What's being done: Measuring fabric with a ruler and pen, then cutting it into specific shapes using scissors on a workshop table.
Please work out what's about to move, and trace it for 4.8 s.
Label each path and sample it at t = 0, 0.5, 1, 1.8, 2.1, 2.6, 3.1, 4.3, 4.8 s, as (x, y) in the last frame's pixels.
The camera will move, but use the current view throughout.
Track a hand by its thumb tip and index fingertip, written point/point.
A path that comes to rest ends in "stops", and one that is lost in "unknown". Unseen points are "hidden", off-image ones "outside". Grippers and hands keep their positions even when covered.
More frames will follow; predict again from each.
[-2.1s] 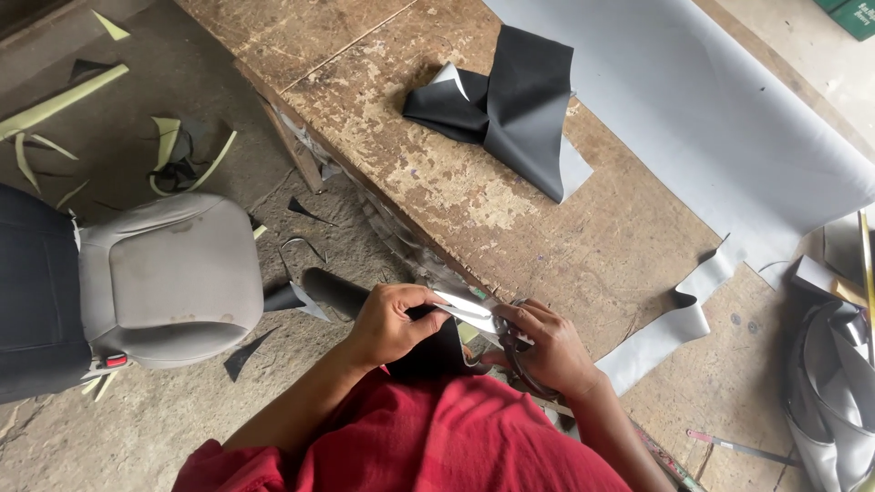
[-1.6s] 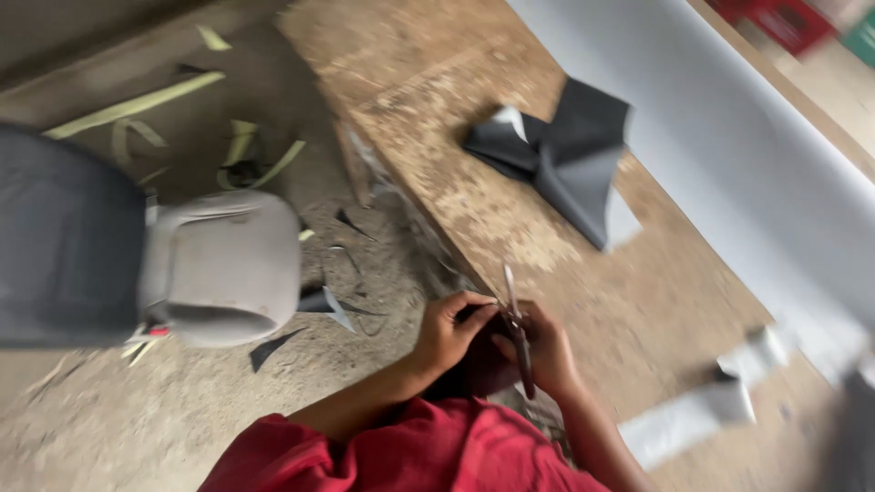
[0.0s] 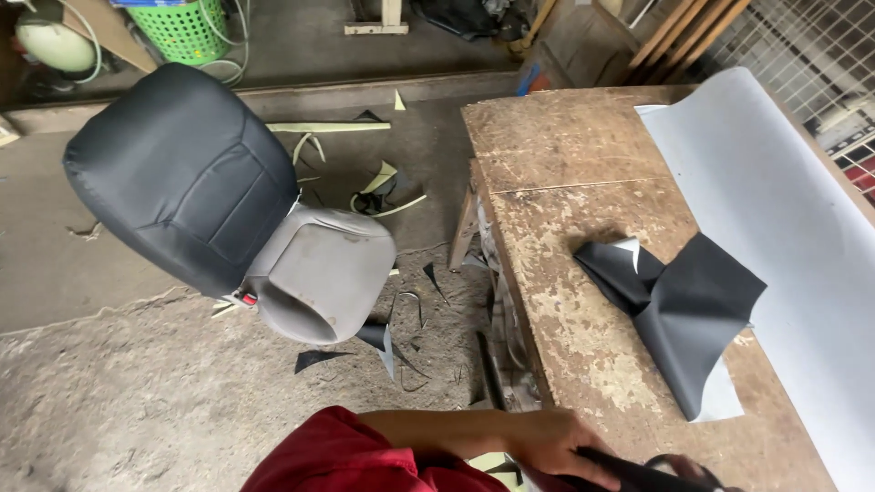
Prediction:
black rectangular vinyl panel: (608, 471) (632, 444) (607, 464) (576, 459) (562, 440) (541, 410) (597, 475) (583, 488) (441, 418)
left hand: (608, 484)/(622, 472) (610, 430)/(611, 417) (603, 459)/(599, 424) (580, 410)/(590, 411) (553, 373)/(558, 365) (572, 359)/(575, 352) outside/(725, 483) (633, 476)/(633, 461) (443, 377)/(449, 371)

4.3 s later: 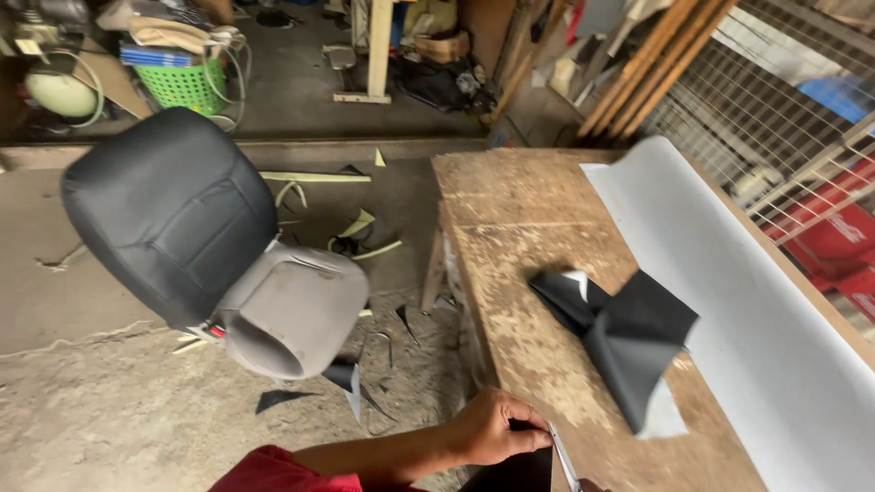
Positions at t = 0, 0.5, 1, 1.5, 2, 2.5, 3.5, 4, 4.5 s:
large dark-handled scissors: hidden hidden (493, 407) (546, 427) outside outside outside outside outside
black rectangular vinyl panel: (517, 476) (386, 407) (438, 396) (485, 440) outside outside outside outside outside
folded black vinyl offcut: (626, 335) (626, 335) (626, 335) (626, 335) (626, 335) (626, 335) (629, 327) (615, 317) hidden
left hand: (548, 440)/(550, 430) (384, 350)/(391, 346) (385, 403)/(375, 337) (464, 435)/(470, 431) (601, 462)/(604, 405) (786, 489)/(781, 474) (588, 406)/(609, 390) (570, 342)/(573, 328) (680, 361)/(695, 330)

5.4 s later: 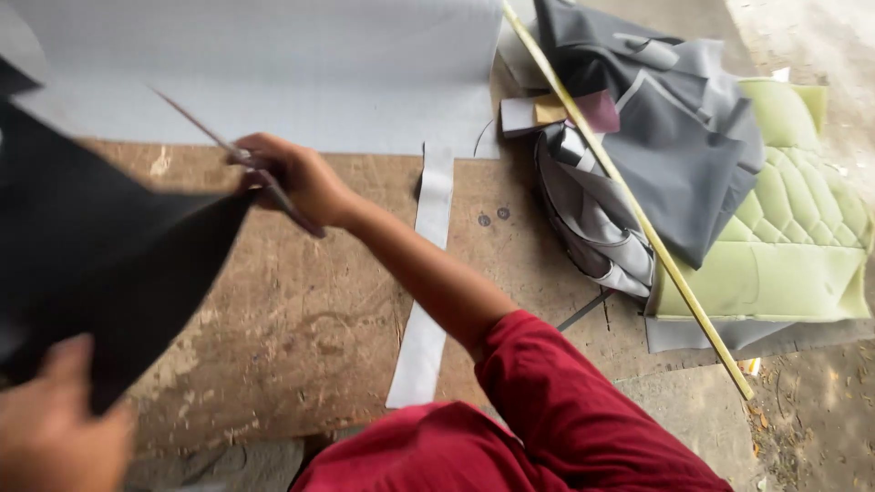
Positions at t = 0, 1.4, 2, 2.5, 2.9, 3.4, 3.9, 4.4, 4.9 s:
large dark-handled scissors: (249, 161) (539, 300) stops
black rectangular vinyl panel: (103, 260) (227, 291) (227, 291) (227, 291) (227, 291) (227, 291) (227, 291) (205, 290) (175, 313)
long yellow ruler: (629, 198) (629, 198) (641, 204) (626, 231) (366, 178) (244, 304) (249, 319) (196, 323) (222, 350)
black and silver pen: hidden hidden hidden hidden (511, 344) (413, 343) (403, 334) (386, 343) (365, 368)
left hand: (119, 381)/(83, 340) (251, 392)/(253, 377) (221, 360)/(226, 347) (103, 326)/(87, 311) (90, 307)/(39, 310) (36, 327)/outside (46, 331)/outside (28, 335)/outside (55, 316)/(0, 307)
right hand: (240, 201)/(230, 158) (548, 241)/(550, 236) (642, 247)/(664, 253) (647, 305)/(660, 313) (491, 356)/(510, 372) (414, 368)/(418, 354) (410, 353)/(409, 340) (396, 345)/(383, 337) (369, 372)/(363, 354)

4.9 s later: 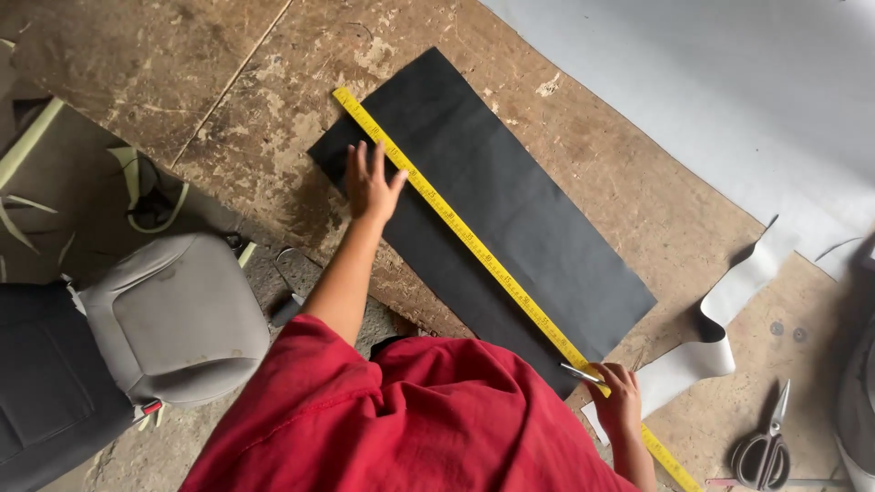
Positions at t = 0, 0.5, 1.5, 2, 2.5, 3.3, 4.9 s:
black rectangular vinyl panel: (479, 225) (468, 215) (468, 215) (468, 215) (468, 215) (468, 215) (455, 275)
long yellow ruler: (517, 291) (536, 284) (502, 246) (479, 237) (469, 224) (506, 254) hidden
black and silver pen: (582, 374) (603, 364) (635, 391) (536, 183) (416, 109) (604, 326) hidden
left hand: (405, 169)/(380, 139) (432, 168)/(405, 135) (430, 170)/(403, 135) (430, 177)/(398, 141) (433, 178)/(400, 141) (434, 176)/(404, 144) (522, 427)/(521, 398)
right hand: (584, 381)/(589, 362) (602, 372)/(607, 355) (626, 398)/(641, 389) (488, 176)/(490, 177) (389, 102)/(383, 104) (577, 340)/(583, 333) unknown

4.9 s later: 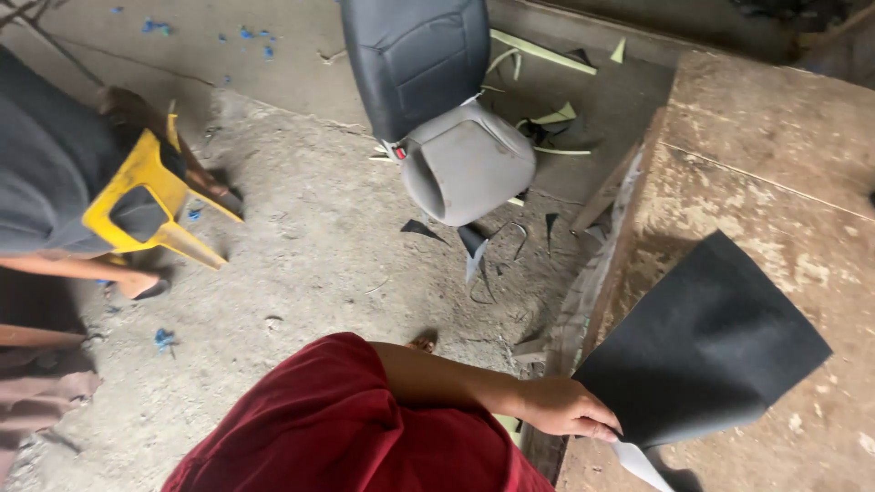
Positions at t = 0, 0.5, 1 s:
black rectangular vinyl panel: (704, 348) outside (644, 446)
left hand: (605, 437)/(620, 434) outside (516, 379)/(509, 376)

